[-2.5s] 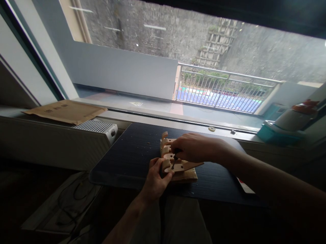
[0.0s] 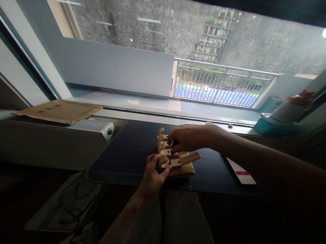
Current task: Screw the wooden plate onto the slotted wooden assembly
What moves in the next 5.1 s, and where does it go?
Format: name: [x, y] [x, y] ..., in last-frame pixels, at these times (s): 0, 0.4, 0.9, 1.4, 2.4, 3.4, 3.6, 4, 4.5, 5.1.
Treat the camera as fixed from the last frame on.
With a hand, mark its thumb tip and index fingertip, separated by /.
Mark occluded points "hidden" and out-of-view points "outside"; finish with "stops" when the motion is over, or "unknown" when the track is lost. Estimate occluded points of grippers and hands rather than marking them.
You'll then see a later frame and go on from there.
right hand: [176, 149]/[170, 148] [177, 147]/[172, 151] [179, 149]/[171, 150] [177, 149]/[176, 152] [179, 149]/[170, 150] [177, 149]/[173, 152] [177, 149]/[173, 149] stops

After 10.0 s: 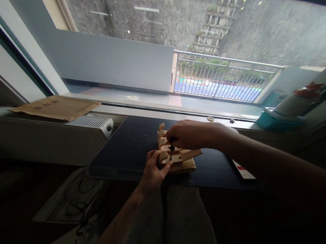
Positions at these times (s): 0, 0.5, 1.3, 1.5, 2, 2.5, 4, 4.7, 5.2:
left hand: [169, 163]/[167, 156] [170, 163]/[167, 156] [170, 163]/[166, 155] [170, 163]/[166, 155] [170, 163]/[166, 156] [170, 163]/[167, 156] [161, 163]/[161, 154] stops
right hand: [177, 144]/[177, 147] [177, 144]/[175, 148] [178, 142]/[177, 145] [178, 141]/[180, 146] [179, 142]/[177, 144] [177, 139]/[182, 145] [178, 143]/[180, 147] [178, 142]/[177, 147] [180, 143]/[172, 142]

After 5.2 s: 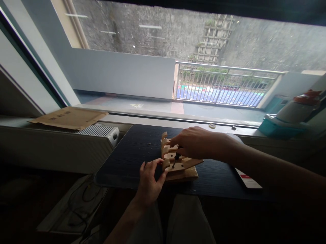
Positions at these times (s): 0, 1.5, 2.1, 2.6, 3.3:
right hand: [181, 152]/[175, 150] [181, 148]/[178, 153] [180, 146]/[182, 152] unknown

